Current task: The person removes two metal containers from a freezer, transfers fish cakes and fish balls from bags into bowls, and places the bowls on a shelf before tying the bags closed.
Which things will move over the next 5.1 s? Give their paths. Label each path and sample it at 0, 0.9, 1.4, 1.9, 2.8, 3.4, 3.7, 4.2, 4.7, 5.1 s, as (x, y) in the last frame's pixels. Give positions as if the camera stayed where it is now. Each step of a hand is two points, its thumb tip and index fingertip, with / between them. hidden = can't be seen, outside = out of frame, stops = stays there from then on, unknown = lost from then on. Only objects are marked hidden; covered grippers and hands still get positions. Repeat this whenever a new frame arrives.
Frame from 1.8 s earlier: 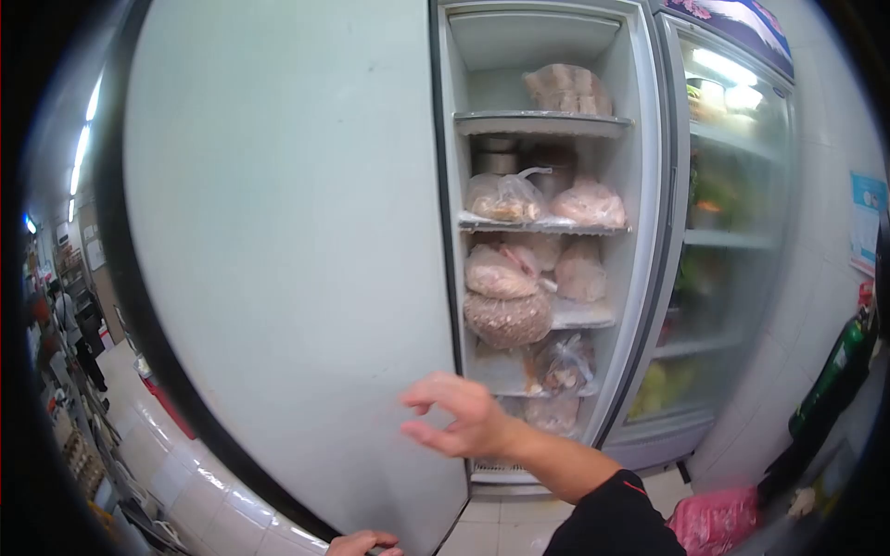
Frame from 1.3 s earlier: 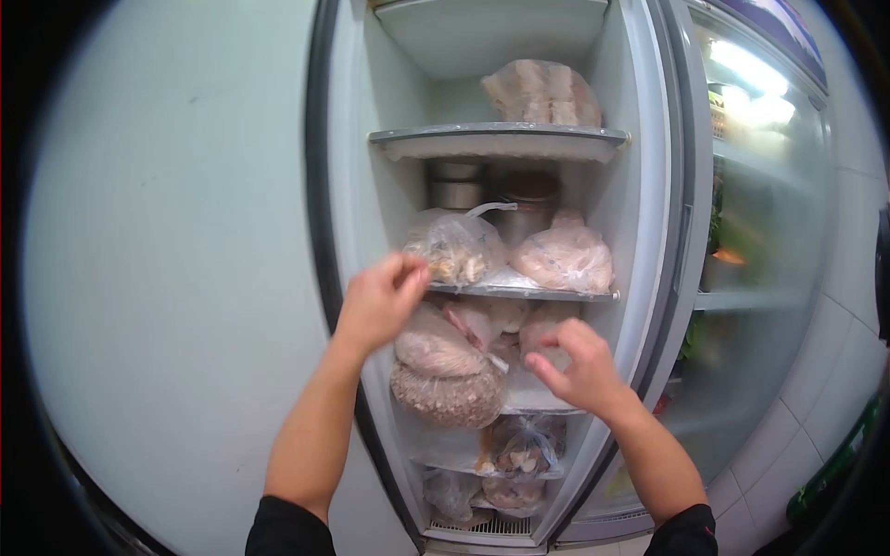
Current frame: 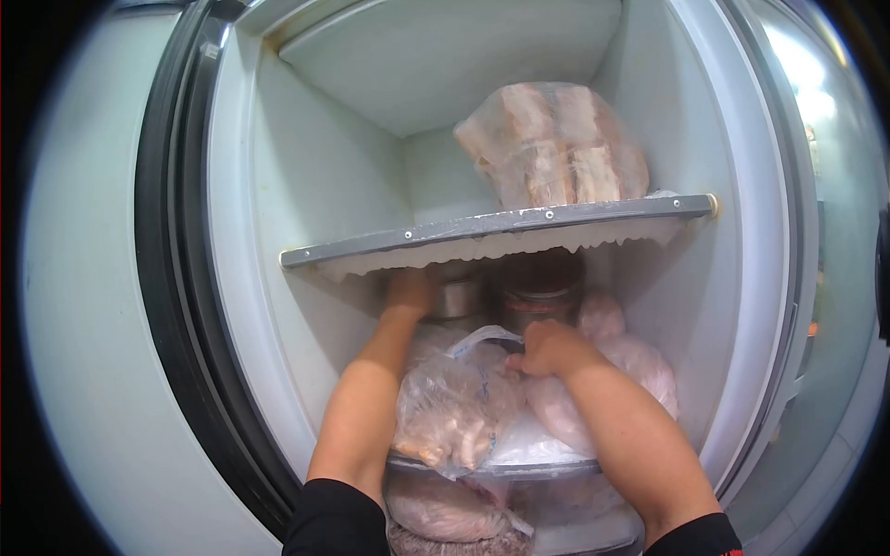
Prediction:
clear bag of frozen food pieces: (456, 400) (450, 381) (443, 521) outside (563, 510) stops
stacked steel pots: (453, 297) (453, 297) (453, 297) (453, 297) (457, 326) (460, 330) (457, 330) (458, 341) (442, 349) (460, 342)
shallow steel bowl of white sticks: (443, 262) (443, 262) (443, 262) (443, 262) (443, 262) (449, 261) (441, 263) (443, 261) (412, 275) (423, 274)
left hand: (432, 276)/(430, 273) (443, 418)/(401, 366) outside/(397, 517) outside (441, 320)/(429, 289) (463, 291)/(436, 278) (458, 295)/(428, 287) (455, 288)/(417, 274) (396, 342)/(363, 322) (393, 374)/(395, 390)
right hand: (514, 365)/(533, 356) (451, 344)/(463, 332) (442, 532)/(475, 532) outside (536, 549)/(541, 521) (463, 308)/(485, 271) (455, 302)/(474, 277) (447, 291)/(471, 268) (440, 313)/(481, 283) (428, 323)/(484, 292)

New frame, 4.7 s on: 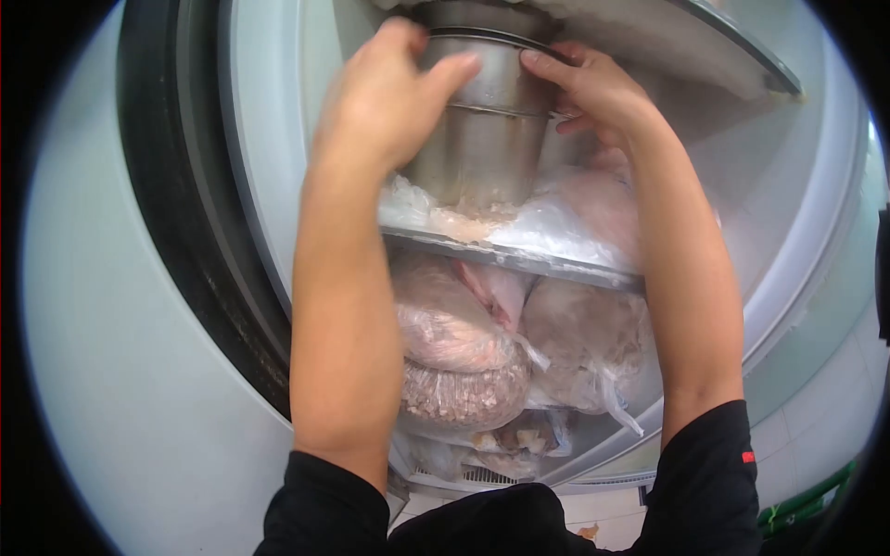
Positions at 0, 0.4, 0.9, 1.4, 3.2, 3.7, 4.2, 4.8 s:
stacked steel pots: (480, 122) (494, 130) (498, 141) (568, 173) hidden hidden hidden hidden
shallow steel bowl of white sticks: (487, 18) (510, 15) (528, 10) hidden hidden hidden hidden hidden
clear plastic shelf liner: (521, 227) (521, 227) (521, 227) (521, 227) (521, 227) (521, 227) (445, 189) (444, 207)
left hand: (476, 62)/(415, 49) (452, 110)/(420, 156) (392, 39)/(442, 79) (504, 264)/(442, 190) unknown
right hand: (525, 55)/(555, 56) (521, 53)/(563, 62) (526, 41)/(564, 59) (682, 34)/(666, 65) unknown

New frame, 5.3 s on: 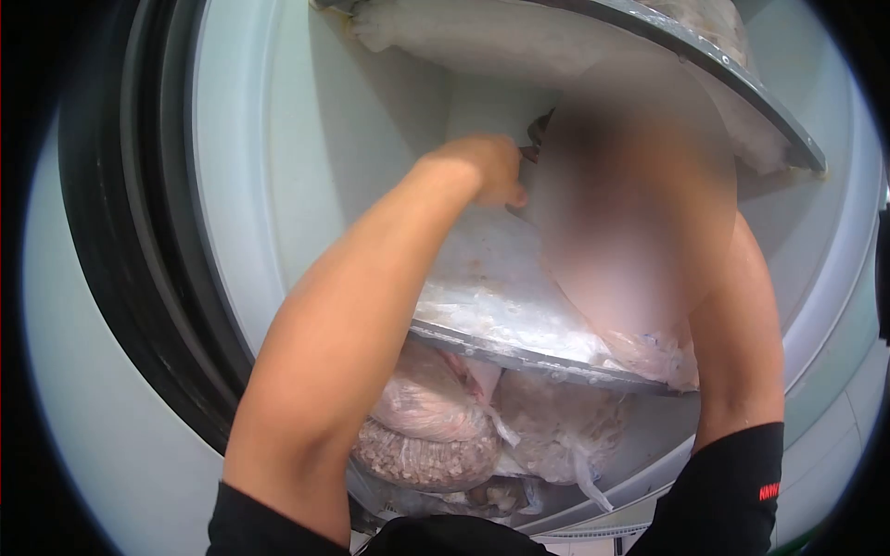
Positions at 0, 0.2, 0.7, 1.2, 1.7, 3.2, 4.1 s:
steel container of red meat: (538, 146) (546, 156) (561, 176) (562, 173) (544, 165) hidden hidden
left hand: (514, 203)/(497, 175) (543, 189)/(515, 157) (550, 176)/(535, 147) (550, 167)/(527, 144) (546, 140)/(531, 136) outside/(429, 348) unknown
right hand: (593, 193)/(622, 183) (614, 216)/(631, 197) (599, 199)/(602, 172) (583, 180)/(586, 153) (576, 149)/(577, 131) unknown

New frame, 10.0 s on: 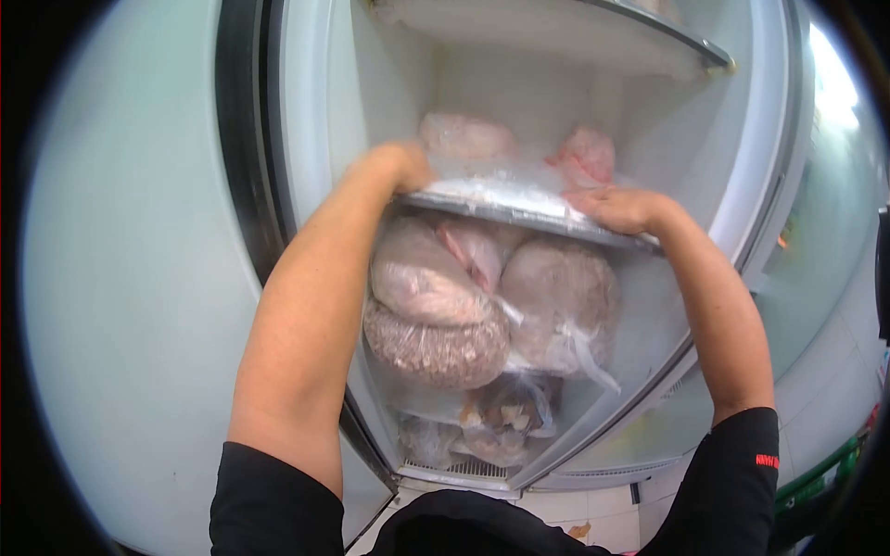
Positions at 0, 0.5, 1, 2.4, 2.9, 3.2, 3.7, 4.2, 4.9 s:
left hand: (447, 179)/(418, 176) (417, 435)/(407, 411) outside outside unknown
right hand: (573, 205)/(566, 200) (501, 400)/(505, 367) (442, 345)/(459, 294) (406, 535)/(417, 493) (485, 516)/(500, 501) (484, 533)/(493, 517) (482, 542)/(487, 524) outside outside

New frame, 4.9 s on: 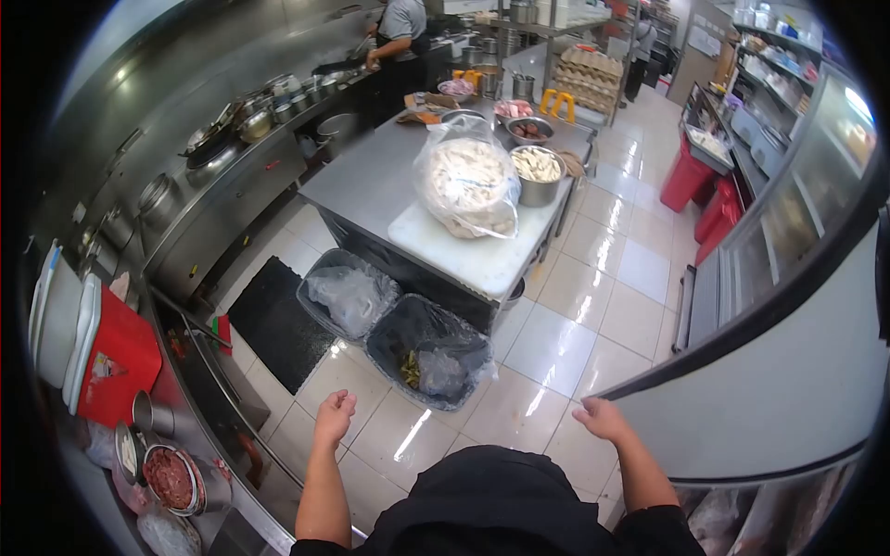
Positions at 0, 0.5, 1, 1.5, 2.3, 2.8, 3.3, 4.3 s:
shallow steel bowl of white sticks: (128, 453) (128, 453) (128, 453) (128, 453) (128, 462) (84, 427) (145, 287) (356, 150)
left hand: (354, 398)/(348, 393) (454, 245)/(448, 239) (468, 190)/(450, 186) (425, 191)/(410, 186) (138, 470)/(143, 474) (90, 455)/(97, 456) (146, 320)/(150, 318) (353, 153)/(338, 148)
right hand: (576, 415)/(586, 403) (559, 225)/(560, 212) (514, 203)/(503, 170) (517, 136)/(519, 127) (484, 210)/(500, 208) (560, 185)/(568, 180) (544, 171)/(539, 156) (529, 176)/(516, 159)

